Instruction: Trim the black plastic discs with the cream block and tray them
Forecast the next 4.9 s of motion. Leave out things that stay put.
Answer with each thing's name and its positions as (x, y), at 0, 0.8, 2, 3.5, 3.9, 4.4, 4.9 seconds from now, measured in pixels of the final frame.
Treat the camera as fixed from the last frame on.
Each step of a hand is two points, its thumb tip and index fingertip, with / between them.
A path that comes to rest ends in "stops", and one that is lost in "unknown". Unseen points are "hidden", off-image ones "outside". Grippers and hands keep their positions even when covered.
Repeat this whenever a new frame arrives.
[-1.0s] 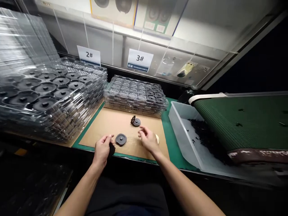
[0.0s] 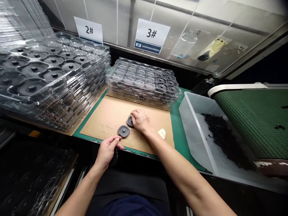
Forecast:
black plastic disc: (114, 157) (143, 153) (140, 156) (138, 161) (140, 164) (141, 168) (138, 159)
cream block: (162, 134) (162, 134) (149, 147) (144, 166) (144, 157) (140, 158) (144, 156)
left hand: (122, 136)/(122, 137) (141, 156)/(138, 141) (141, 160)/(136, 143) (135, 152)/(138, 147) (136, 154)/(139, 148) (137, 157)/(142, 152) (134, 154)/(137, 146)
right hand: (132, 115)/(130, 115) (150, 151)/(147, 161) (156, 152)/(150, 145) (152, 164)/(149, 168) (151, 164)/(146, 164) (149, 166)/(142, 159) (148, 163)/(143, 162)

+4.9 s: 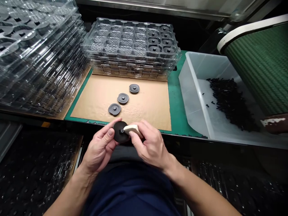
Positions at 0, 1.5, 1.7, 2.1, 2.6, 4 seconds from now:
black plastic disc: (122, 132) (116, 130) (122, 139) (118, 129) (118, 146) (119, 139)
cream block: (132, 129) (128, 133) (127, 131) (129, 132) (119, 140) (126, 149)
left hand: (115, 128)/(121, 120) (111, 127)/(113, 118) (117, 131)/(124, 128) (116, 131)/(116, 119) (115, 132)/(122, 134) (121, 129)/(123, 125)
right hand: (131, 134)/(127, 134) (129, 134)/(126, 136) (129, 133)/(125, 133) (127, 131)/(129, 137) (123, 138)/(116, 138) (124, 138)/(125, 148)

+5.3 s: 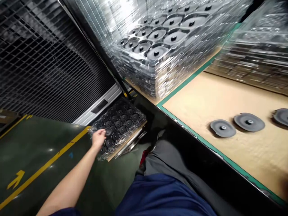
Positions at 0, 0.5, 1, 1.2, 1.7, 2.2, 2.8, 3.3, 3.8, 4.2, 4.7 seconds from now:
black plastic disc: (223, 128) (223, 128) (223, 128) (223, 128) (223, 126) (226, 177) (229, 166) (238, 177) (229, 176) (226, 174) (225, 177)
cream block: hidden hidden (275, 168) (279, 168) (273, 190) outside outside outside outside outside outside

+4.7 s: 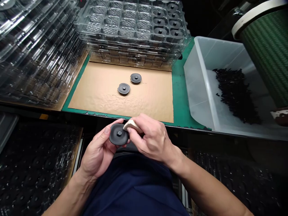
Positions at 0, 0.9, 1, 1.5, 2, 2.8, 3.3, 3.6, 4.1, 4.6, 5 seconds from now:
black plastic disc: (119, 134) (123, 137) (119, 133) (121, 136) (123, 134) (123, 138) (120, 146) (116, 125) (119, 132) (119, 142) (116, 128)
cream block: (131, 125) (131, 126) (132, 133) (131, 131) (132, 127) (123, 132) (119, 142) (126, 131) (125, 125) (119, 133) (128, 130)
left hand: (112, 125)/(121, 120) (116, 125)/(126, 127) (114, 123)/(124, 122) (115, 126)/(125, 126) (117, 126)/(126, 123) (117, 127)/(124, 125) (117, 129)/(126, 132) (112, 128)/(109, 115) (112, 129)/(117, 121) (113, 131)/(119, 132) (111, 131)/(112, 117)
right hand: (132, 132)/(135, 137) (132, 133)/(130, 134) (133, 133)/(132, 137) (131, 133)/(127, 134) (131, 131)/(129, 134) (127, 133)/(124, 133) (124, 138)/(118, 137) (125, 130)/(129, 137) (124, 130)/(125, 133) (121, 134)/(118, 133) (125, 130)/(131, 135)

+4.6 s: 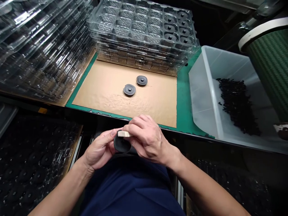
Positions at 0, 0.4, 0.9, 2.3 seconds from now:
black plastic disc: (122, 142) (119, 128) (117, 126) (123, 131)
cream block: (124, 134) (133, 131) (132, 124) (131, 144)
left hand: (119, 131)/(124, 132) (117, 131)/(117, 116) (116, 133)/(110, 112) (135, 127)/(129, 120)
right hand: (127, 135)/(124, 134) (130, 131)/(135, 137) (130, 127)/(134, 133) (133, 132)/(135, 145)

